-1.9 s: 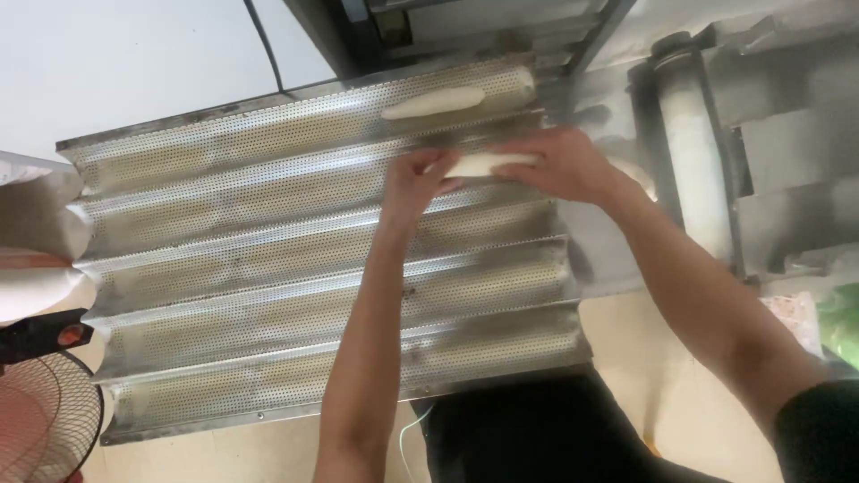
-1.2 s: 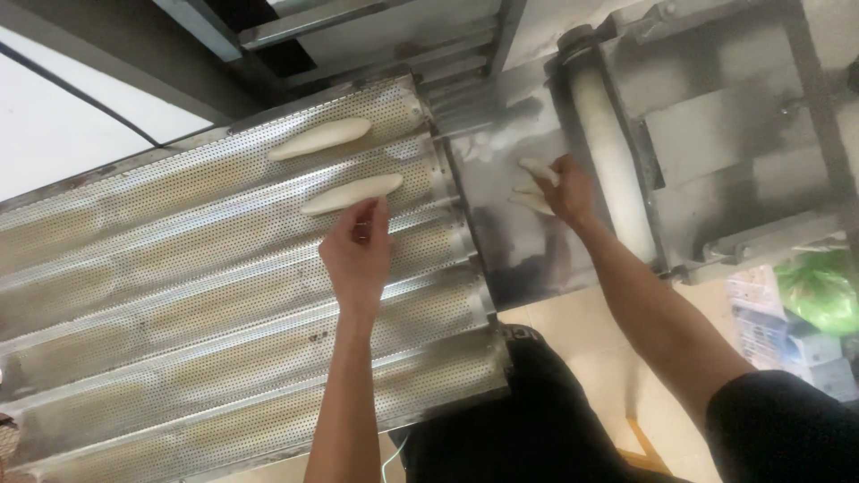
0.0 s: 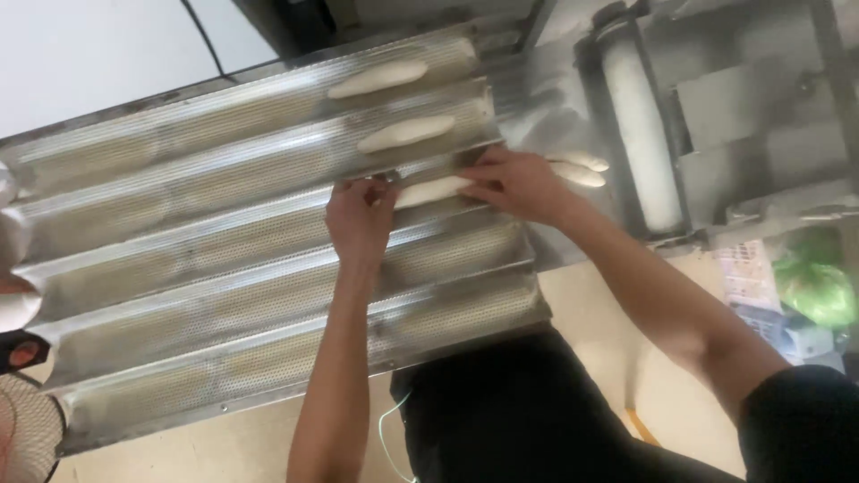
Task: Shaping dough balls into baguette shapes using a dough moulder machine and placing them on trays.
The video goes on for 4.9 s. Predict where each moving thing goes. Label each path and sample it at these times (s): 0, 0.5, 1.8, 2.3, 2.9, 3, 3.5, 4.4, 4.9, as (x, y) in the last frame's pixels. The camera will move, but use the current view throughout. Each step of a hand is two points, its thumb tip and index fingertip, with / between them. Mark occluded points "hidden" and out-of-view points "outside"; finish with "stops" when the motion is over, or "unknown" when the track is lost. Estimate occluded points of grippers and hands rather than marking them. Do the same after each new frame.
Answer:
shaped dough log: (429, 190) (445, 175) (445, 175) (445, 175) (445, 175) (445, 175) (445, 175) hidden hidden
shaped dough log: (580, 161) (590, 162) (467, 237) (454, 231) (454, 231) (454, 231) (454, 231) hidden hidden
shaped dough log: (577, 176) (577, 176) (577, 176) (579, 168) (515, 263) (481, 271) (472, 272) hidden hidden
left hand: (400, 196)/(388, 195) (477, 172)/(471, 171) (427, 247)/(422, 241) (513, 201)/(508, 192) (505, 255)/(491, 245) (460, 268)/(451, 260) (459, 265)/(424, 264) outside outside
right hand: (471, 198)/(465, 177) (589, 173)/(601, 161) (512, 230)/(503, 209) (589, 174)/(589, 162) (551, 267)/(543, 236) (522, 272)/(519, 249) (552, 248)/(540, 229) outside outside

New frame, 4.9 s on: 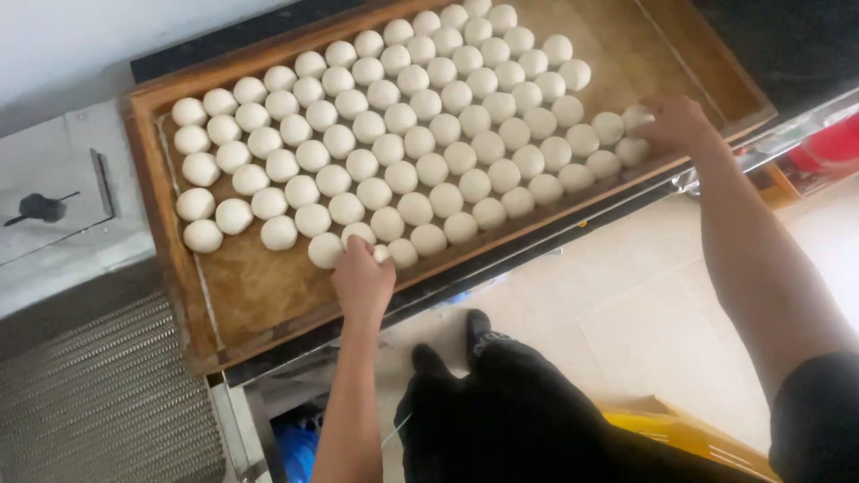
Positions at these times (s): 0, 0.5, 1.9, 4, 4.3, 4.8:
round dough ball: (380, 254) (276, 313) (54, 454) hidden hidden hidden
round dough ball: hidden hidden hidden (400, 128) (71, 292) outside
round dough ball: hidden (243, 256) hidden (210, 314) (62, 396) outside
round dough ball: hidden hidden hidden hidden (95, 431) (39, 471)
left hand: (379, 260)/(365, 256) (281, 265)/(273, 279) outside/(31, 417) (235, 316)/(225, 309) (80, 394)/(83, 378) outside/(13, 433)
right hand: (628, 132)/(637, 105) (588, 125)/(595, 102) outside (391, 131)/(396, 134) (93, 300)/(77, 278) outside

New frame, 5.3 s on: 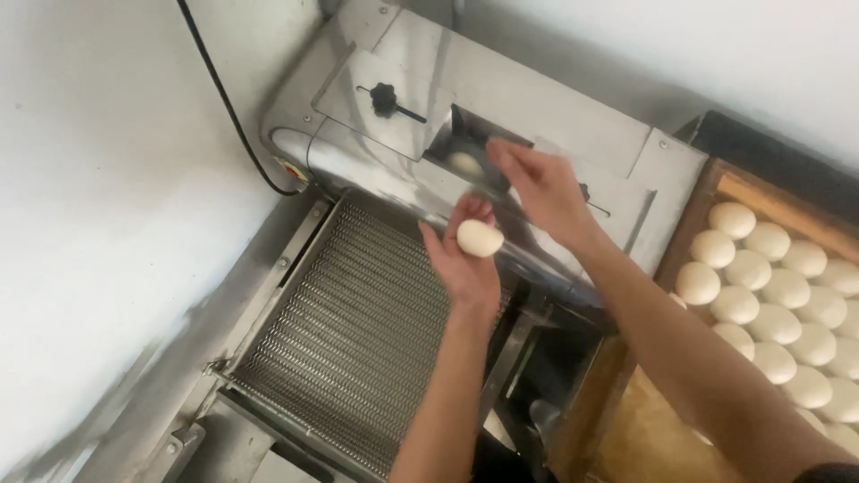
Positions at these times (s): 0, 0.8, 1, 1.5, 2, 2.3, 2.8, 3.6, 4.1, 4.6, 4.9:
shaped dough log: hidden hidden hidden hidden (243, 444) outside outside outside stops
shaped dough log: hidden hidden hidden hidden hidden hidden hidden (260, 409) outside outside outside
left hand: (416, 222)/(463, 194) (360, 304)/(383, 283) (260, 434)/(285, 399) outside outside outside outside outside outside outside outside
right hand: (494, 167)/(486, 147) (613, 110)/(602, 100) (544, 178)/(531, 160) outside (251, 452)/(265, 427) outside outside (250, 444)/(262, 420) outside outside outside

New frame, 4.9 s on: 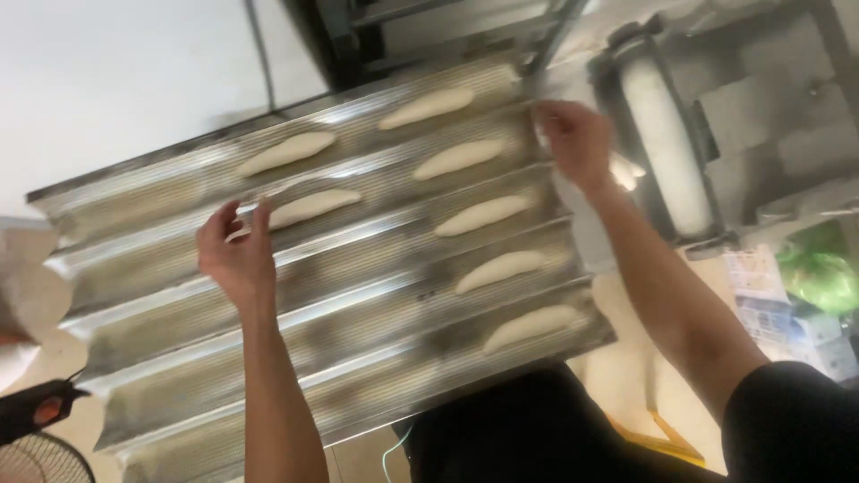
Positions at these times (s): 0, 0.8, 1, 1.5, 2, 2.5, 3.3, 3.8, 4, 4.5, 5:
shaped dough log: hidden (577, 148) (445, 225) (354, 251) (354, 267) stops
shaped dough log: hidden hidden hidden hidden (607, 172) (607, 215) (368, 309) (377, 316) stops
shaped dough log: hidden hidden (623, 149) (623, 149) (623, 149) (623, 149) (623, 149) (623, 149) (634, 150) (525, 288) (367, 366)
left hand: (270, 205)/(245, 201) (566, 173)/(526, 139) (426, 221)/(418, 210) (321, 249)/(298, 253) (496, 213)/(488, 204) (587, 219)/(561, 192) (335, 312)/(324, 310) (505, 248)/(497, 244) (569, 229)/(558, 220) (500, 283)/(488, 262) (342, 347)/(315, 347)
right hand: (536, 124)/(535, 117) (608, 158)/(590, 138) (468, 233)/(452, 210) (479, 189)/(469, 175) (613, 186)/(611, 164) (628, 200)/(607, 208) (418, 288)/(402, 270) (634, 157)/(626, 159) (636, 157)/(635, 150) (547, 268)/(522, 256) (409, 331)/(407, 317)

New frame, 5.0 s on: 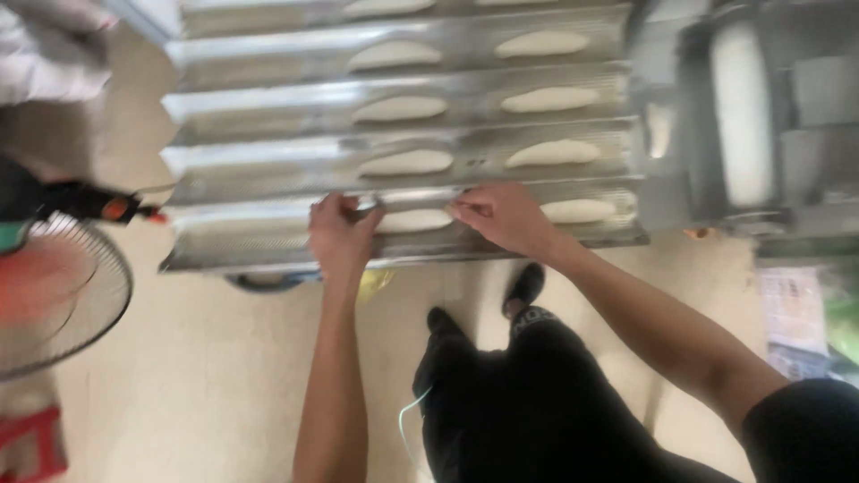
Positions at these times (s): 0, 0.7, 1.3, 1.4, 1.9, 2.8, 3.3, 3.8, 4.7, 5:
shaped dough log: (412, 220) (456, 237) (456, 237) (456, 237) (456, 237) hidden hidden hidden hidden hidden
shaped dough log: (659, 130) (680, 140) (495, 66) (430, 61) (304, 63) hidden hidden hidden hidden hidden
left hand: (384, 217)/(359, 210) (618, 129)/(615, 118) (478, 53)/(472, 56) (408, 52)/(408, 55) (283, 64)/(270, 61) (787, 195)/(799, 199) outside outside outside outside
right hand: (460, 205)/(459, 197) (676, 136)/(684, 139) (505, 73)/(498, 58) (438, 65)/(435, 47) (338, 60)/(328, 52) outside outside outside outside outside

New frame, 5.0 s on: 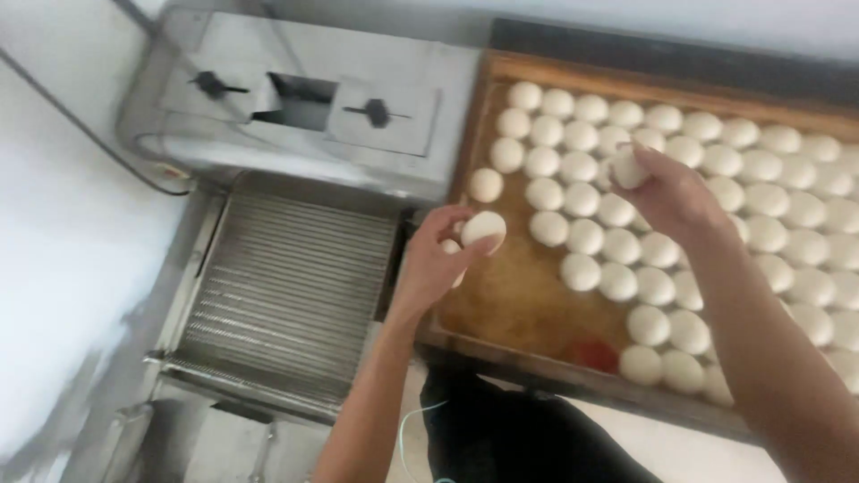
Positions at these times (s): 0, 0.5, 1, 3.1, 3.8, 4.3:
round dough ball: (628, 166) (288, 149) hidden hidden hidden hidden
round dough ball: (485, 231) (224, 203) (127, 113) hidden hidden hidden
round dough ball: (452, 262) (263, 251) (261, 207) hidden hidden hidden
round dough ball: hidden hidden hidden (692, 170) (274, 133) hidden
round dough ball: hidden hidden hidden (504, 241) (293, 186) (284, 140)
round dough ball: hidden hidden hidden hidden (300, 224) (327, 206)
left hand: (495, 247)/(473, 220) (273, 214)/(302, 215) (254, 201)/(304, 179) (511, 247)/(495, 237) (269, 185)/(294, 183) (264, 199)/(307, 174)
right hand: (647, 152)/(635, 148) (285, 149)/(291, 124) (276, 145)/(280, 126) (680, 192)/(711, 161) (287, 124)/(291, 116) (295, 132)/(297, 125)

